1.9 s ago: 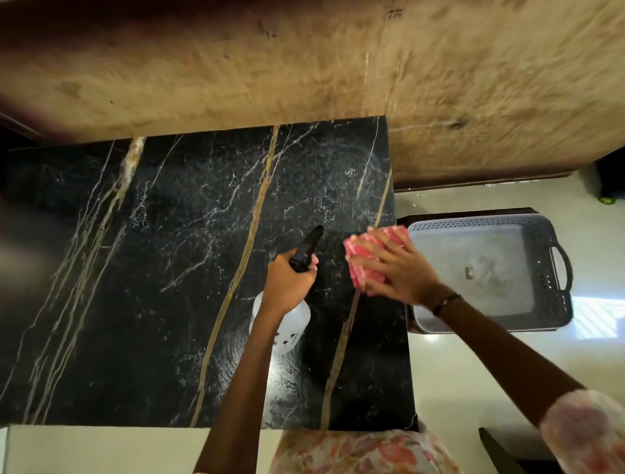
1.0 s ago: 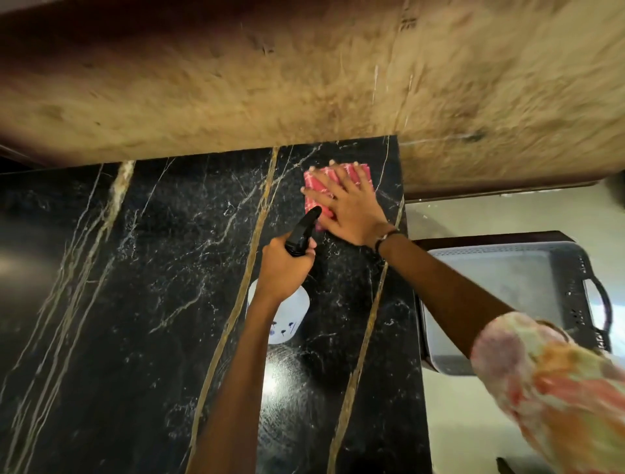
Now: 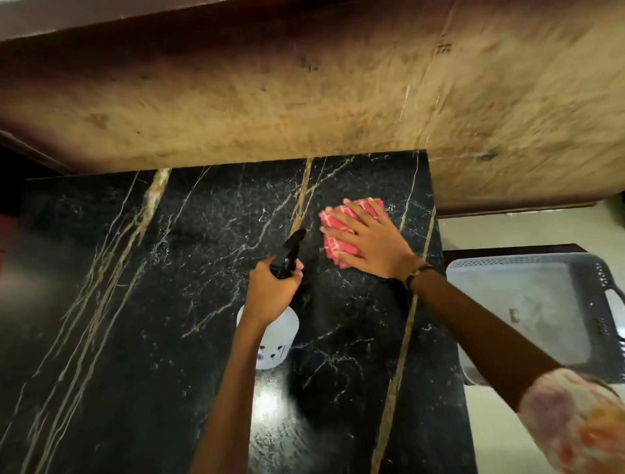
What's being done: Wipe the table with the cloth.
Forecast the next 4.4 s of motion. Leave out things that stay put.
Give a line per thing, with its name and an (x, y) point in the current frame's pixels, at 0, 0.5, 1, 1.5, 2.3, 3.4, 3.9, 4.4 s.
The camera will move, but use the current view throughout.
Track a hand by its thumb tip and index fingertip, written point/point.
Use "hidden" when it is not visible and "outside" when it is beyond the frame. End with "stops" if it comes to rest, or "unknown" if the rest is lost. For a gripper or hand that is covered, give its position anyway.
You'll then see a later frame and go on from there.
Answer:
pink checked cloth: (352, 230) (376, 156) (309, 161) (177, 168) (46, 182) outside outside outside
white spray bottle with black trigger: (271, 329) (205, 307) (176, 296) (67, 306) outside outside outside outside
left hand: (297, 271)/(304, 270) (238, 254)/(241, 251) (199, 245)/(202, 236) (80, 250)/(82, 243) outside outside outside outside
right hand: (337, 251)/(327, 225) (363, 152)/(380, 142) (296, 157)/(319, 157) (157, 172)/(188, 165) (33, 192)/(54, 171) outside/(0, 181) outside/(18, 238) outside/(14, 267)

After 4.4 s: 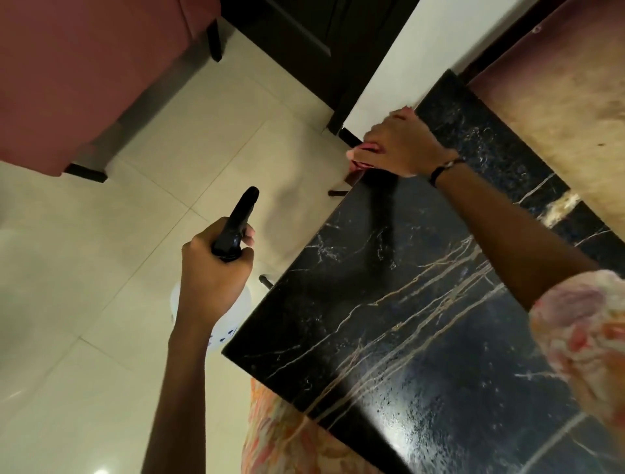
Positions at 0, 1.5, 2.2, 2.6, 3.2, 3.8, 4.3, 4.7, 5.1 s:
pink checked cloth: (367, 150) (281, 395) outside outside outside outside outside outside outside
white spray bottle with black trigger: (221, 311) outside outside outside outside outside outside outside outside
left hand: (241, 252)/(256, 232) outside outside outside outside outside outside outside outside
right hand: (350, 158)/(382, 156) (273, 435)/(254, 404) outside outside outside outside outside outside outside

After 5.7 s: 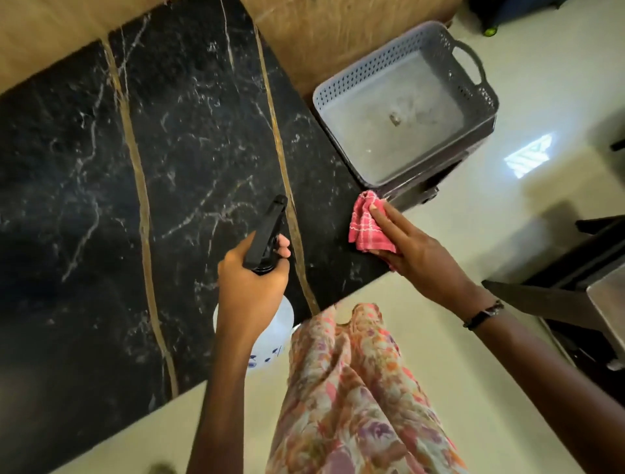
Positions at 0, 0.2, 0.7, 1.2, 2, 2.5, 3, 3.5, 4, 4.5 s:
pink checked cloth: (371, 225) (391, 272) (318, 282) (218, 340) (103, 411) (113, 411) (124, 412) (137, 413) outside outside
white spray bottle with black trigger: (264, 327) (287, 414) (287, 456) outside outside outside outside outside outside outside
left hand: (281, 258)/(292, 244) (300, 341)/(314, 333) (290, 405)/(301, 395) (231, 464)/(240, 451) outside unknown
right hand: (376, 252)/(371, 205) (380, 292)/(380, 260) (328, 288)/(299, 302) (229, 351)/(192, 364) (131, 410)/(76, 445) unknown

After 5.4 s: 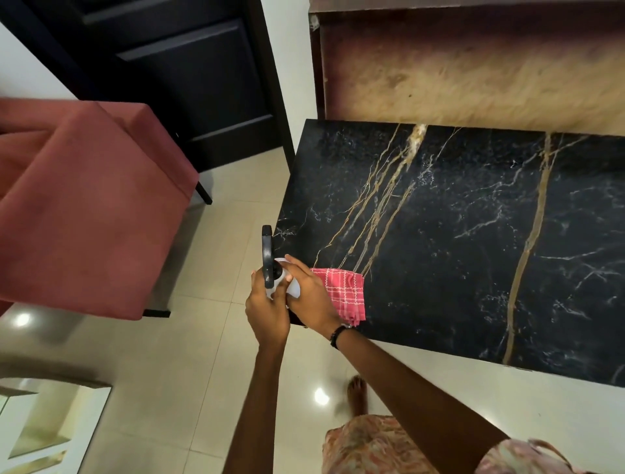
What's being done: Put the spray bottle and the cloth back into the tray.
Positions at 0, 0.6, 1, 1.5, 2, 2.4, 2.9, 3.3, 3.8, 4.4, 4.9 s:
white spray bottle with black trigger: (283, 281) (438, 272) outside outside outside outside outside stops
left hand: (284, 276)/(269, 269) (459, 270)/(431, 254) outside outside outside outside outside outside (597, 273)/(586, 266) (349, 299)/(334, 292) (347, 309)/(328, 301)
right hand: (278, 288)/(279, 259) (444, 273)/(446, 248) outside outside outside outside outside outside outside/(620, 240) (376, 275)/(368, 271) (338, 282)/(341, 273)

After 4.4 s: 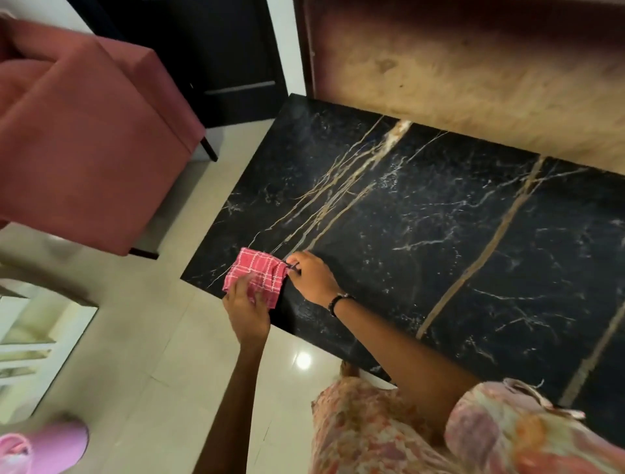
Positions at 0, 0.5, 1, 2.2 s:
pink checked cloth: (256, 277) (255, 279) (326, 274) outside
left hand: (258, 286)/(249, 276) (258, 294)/(246, 283) (319, 270)/(301, 263) outside
right hand: (291, 269)/(289, 263) (262, 267)/(273, 258) (336, 268)/(339, 262) outside

